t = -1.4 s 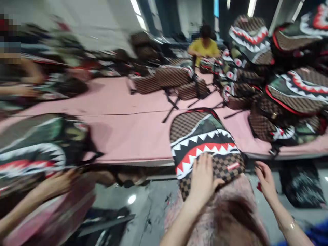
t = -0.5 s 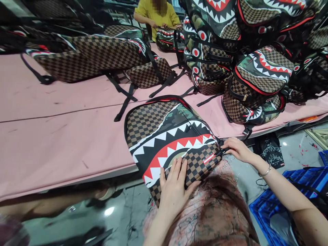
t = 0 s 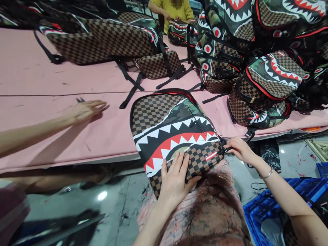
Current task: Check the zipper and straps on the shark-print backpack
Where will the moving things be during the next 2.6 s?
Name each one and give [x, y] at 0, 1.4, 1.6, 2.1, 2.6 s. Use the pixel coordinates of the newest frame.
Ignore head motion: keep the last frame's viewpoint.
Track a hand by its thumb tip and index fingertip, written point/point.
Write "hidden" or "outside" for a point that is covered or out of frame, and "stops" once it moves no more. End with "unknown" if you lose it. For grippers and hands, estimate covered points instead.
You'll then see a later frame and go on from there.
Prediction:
left hand: [196, 175]/[189, 156] [197, 175]/[194, 158] stops

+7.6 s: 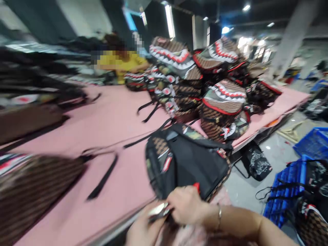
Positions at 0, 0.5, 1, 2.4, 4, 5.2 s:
shark-print checkered backpack: [189, 165] [186, 168] [185, 168] [185, 169] [184, 170] [180, 178]
small red-handled scissors: [172, 205] [179, 205] [174, 211] [152, 187] [153, 211] [150, 227]
left hand: [165, 214]/[163, 209] [152, 221]/[154, 222] [145, 221]/[150, 222] [157, 216]/[143, 213] [146, 223]/[149, 215] outside
right hand: [171, 211]/[169, 208] [177, 210]/[178, 205] [175, 213]/[178, 212] [151, 196]/[157, 192] [154, 210]/[153, 208] outside/[143, 231]

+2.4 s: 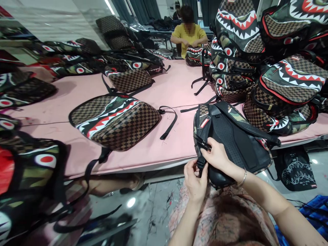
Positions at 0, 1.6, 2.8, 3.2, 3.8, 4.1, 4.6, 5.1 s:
shark-print checkered backpack: [232, 142] [229, 143] [226, 147] [196, 162] [218, 153] [221, 150] [224, 148] [224, 148]
small red-handled scissors: [204, 144] [202, 161] [198, 170] [199, 173] [192, 200] [193, 200] [193, 199] [198, 191]
left hand: [205, 166]/[196, 160] [197, 167]/[197, 163] [183, 209]/[180, 185] unknown
right hand: [203, 150]/[207, 150] [204, 162]/[202, 159] [188, 176]/[193, 170] [189, 183]/[199, 169] [198, 201]/[192, 197] [195, 201]/[191, 200] [197, 199]/[194, 199] [200, 195]/[197, 192]

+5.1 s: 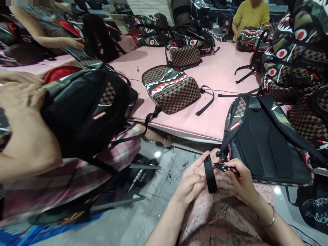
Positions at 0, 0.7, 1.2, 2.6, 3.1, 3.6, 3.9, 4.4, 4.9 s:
shark-print checkered backpack: [265, 141] [269, 140] [269, 142] [268, 143] [245, 141] [230, 136] [231, 134] [226, 134] [226, 136]
small red-handled scissors: [225, 168] [232, 160] [223, 164] [248, 171] [242, 166] [231, 163] [225, 162] [227, 159] [224, 162]
left hand: [205, 182]/[210, 153] [215, 170]/[216, 181] [211, 167]/[213, 176] [193, 156]/[191, 155] [222, 158]/[218, 155] [213, 144]/[219, 142] [205, 146]/[205, 143] [214, 162]/[213, 156] [207, 162]/[210, 161]
right hand: [226, 172]/[224, 168] [225, 159]/[225, 160] [227, 168]/[221, 162] [247, 157]/[244, 153] [239, 161]/[242, 164] unknown

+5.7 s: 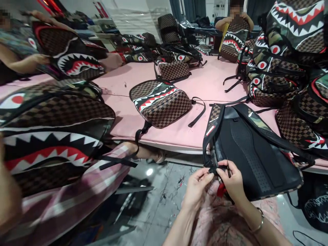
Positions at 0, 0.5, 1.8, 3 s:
shark-print checkered backpack: [249, 150] [252, 151] [253, 150] [233, 151]
small red-handled scissors: [227, 174] [225, 175] [228, 176] [216, 172]
left hand: [214, 175]/[212, 171] [211, 177]/[215, 171] [213, 174]/[216, 170] [206, 176]/[209, 176]
right hand: [219, 169]/[219, 166] [221, 174]/[219, 170] [232, 175]/[228, 169] [215, 176]/[216, 168]

